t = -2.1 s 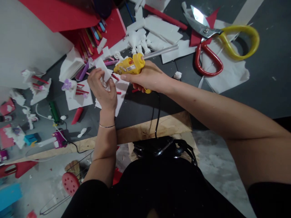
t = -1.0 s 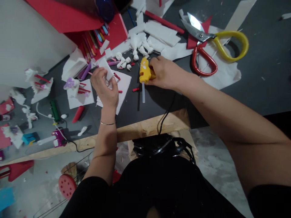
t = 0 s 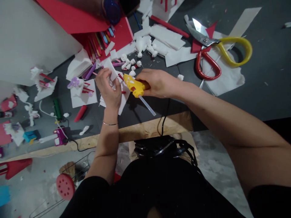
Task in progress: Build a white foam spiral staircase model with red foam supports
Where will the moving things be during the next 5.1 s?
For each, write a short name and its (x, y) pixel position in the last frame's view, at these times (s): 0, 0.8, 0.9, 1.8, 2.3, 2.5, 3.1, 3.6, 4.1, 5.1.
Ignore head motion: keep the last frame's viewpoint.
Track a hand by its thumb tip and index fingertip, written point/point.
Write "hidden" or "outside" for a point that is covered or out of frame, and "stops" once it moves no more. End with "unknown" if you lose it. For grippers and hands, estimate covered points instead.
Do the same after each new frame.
yellow hot glue gun: (135, 86) (132, 88) (132, 89) (147, 83) (152, 76) (152, 77) (147, 90) stops
short red foam support stick: hidden hidden hidden hidden hidden hidden hidden (130, 71) (133, 72) (126, 90)
left hand: (117, 79)/(112, 74) (118, 79)/(112, 73) (117, 79)/(113, 74) (122, 80)/(118, 74) (120, 81)/(120, 75) (122, 82)/(120, 74) (120, 82)/(120, 74) (120, 82)/(120, 74) (123, 81)/(121, 73) (117, 91)/(110, 78)
right hand: (138, 95)/(135, 86) (137, 97)/(132, 89) (139, 97)/(133, 90) (150, 92)/(148, 84) (154, 85)/(154, 75) (156, 88)/(157, 77) (133, 74)/(129, 74) (132, 76)/(129, 75) (128, 75)/(132, 75) (127, 91)/(127, 89)

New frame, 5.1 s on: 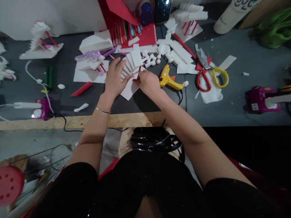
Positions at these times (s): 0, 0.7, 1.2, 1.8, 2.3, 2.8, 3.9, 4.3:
yellow hot glue gun: (167, 79) (167, 79) (167, 79) (167, 79) (167, 79) (165, 77) (176, 78) (176, 78)
white foam spiral staircase model: (130, 68) (130, 67) (130, 66) (131, 65) (132, 67) (138, 67) stops
short red foam support stick: (136, 81) (136, 73) (137, 72) (137, 71) (146, 75) hidden (142, 77) (149, 78)
left hand: (133, 76)/(127, 64) (134, 79)/(128, 64) (132, 80)/(128, 65) (134, 80)/(131, 65) (133, 80)/(129, 65) (142, 79)/(136, 62) (138, 80)/(131, 65) (140, 76)/(133, 65)
right hand: (139, 80)/(138, 80) (141, 76)/(135, 74) (138, 74)/(136, 75) (137, 74)/(135, 74) (147, 78)/(143, 75) (168, 86)/(165, 77) (144, 78)/(142, 79) (149, 81)/(148, 82)

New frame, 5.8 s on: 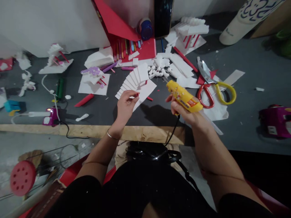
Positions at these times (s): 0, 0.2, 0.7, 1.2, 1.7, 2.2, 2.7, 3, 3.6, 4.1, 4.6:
yellow hot glue gun: hidden (171, 105) (170, 107) (179, 91) (179, 90) (182, 88) (182, 95) (173, 105) (170, 106) stops
short red foam support stick: (135, 96) (138, 92) (143, 94) (157, 103) (154, 100) (152, 97) (150, 95) (144, 92) stops
left hand: (139, 97)/(138, 95) (140, 93)/(137, 94) (146, 97)/(141, 95) (156, 105)/(160, 102) (160, 112)/(173, 102) (164, 119)/(173, 111) (150, 97)/(151, 96) (148, 93)/(147, 93) (148, 95)/(149, 93) stops

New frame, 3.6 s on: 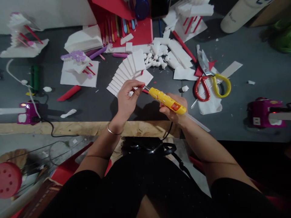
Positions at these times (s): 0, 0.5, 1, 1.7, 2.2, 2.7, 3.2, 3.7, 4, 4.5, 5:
yellow hot glue gun: (167, 101) (168, 101) (168, 102) (167, 102) (174, 98) (165, 103) (185, 94) (176, 105) (166, 108) stops
short red foam support stick: (140, 86) (141, 85) (139, 86) (139, 88) (140, 86) (140, 87) (137, 85) (134, 82) (140, 84) stops
left hand: (144, 88)/(145, 86) (143, 89)/(145, 86) (142, 89)/(143, 86) (144, 90)/(146, 87) (142, 89)/(144, 86) (143, 90)/(143, 86) (138, 86)/(137, 85) (134, 75)/(135, 86) (139, 77)/(143, 88) (140, 79)/(143, 87) (138, 81)/(142, 88)
right hand: (158, 112)/(163, 109) (158, 113)/(162, 109) (156, 111)/(165, 110) (155, 112)/(163, 109) (164, 106)/(166, 106) (157, 112)/(164, 109) (175, 103)/(171, 103) (161, 117)/(164, 107) (154, 115)/(162, 110) (153, 112)/(164, 111) (153, 112)/(165, 110)

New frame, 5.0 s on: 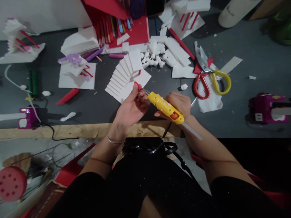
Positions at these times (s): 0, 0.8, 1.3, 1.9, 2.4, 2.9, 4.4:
yellow hot glue gun: (165, 108) (169, 84) (164, 87) (169, 90) stops
white foam spiral staircase model: (126, 74) (126, 74) (126, 74) (126, 74) (126, 74) (130, 70) (131, 68)
short red foam support stick: (138, 86) (133, 92) (130, 87) (139, 86) (143, 79) (140, 77) (138, 74)
left hand: (136, 81)/(140, 89) (136, 87)/(132, 97) (136, 89)/(132, 89) (140, 88)/(138, 89) (131, 88)/(120, 90) (135, 81)/(123, 62) (135, 78)/(127, 62)
right hand: (152, 113)/(164, 110) (160, 93)/(169, 88) (162, 97)/(166, 87) (139, 90)/(141, 88) (143, 80)/(142, 79) (137, 79)/(136, 77) (138, 75)/(134, 74)

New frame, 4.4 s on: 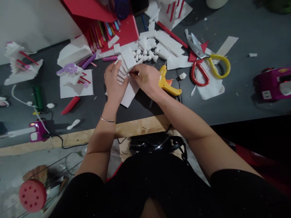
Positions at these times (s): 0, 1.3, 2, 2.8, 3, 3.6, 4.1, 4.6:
yellow hot glue gun: (166, 83) (166, 83) (166, 83) (166, 83) (166, 83) (166, 83) (166, 83) (160, 81)
left hand: (131, 77)/(120, 63) (131, 78)/(122, 64) (132, 79)/(124, 65) (136, 79)/(123, 62) (137, 80)/(129, 62) (138, 79)/(130, 63) (137, 79)/(129, 62) (137, 76)/(131, 61)
right hand: (133, 74)/(129, 73) (132, 76)/(132, 76) (132, 76)/(133, 77) (147, 62)/(143, 59) (148, 61)/(144, 58) (142, 63)/(138, 59) (159, 60)/(153, 59) (159, 93)/(162, 77)

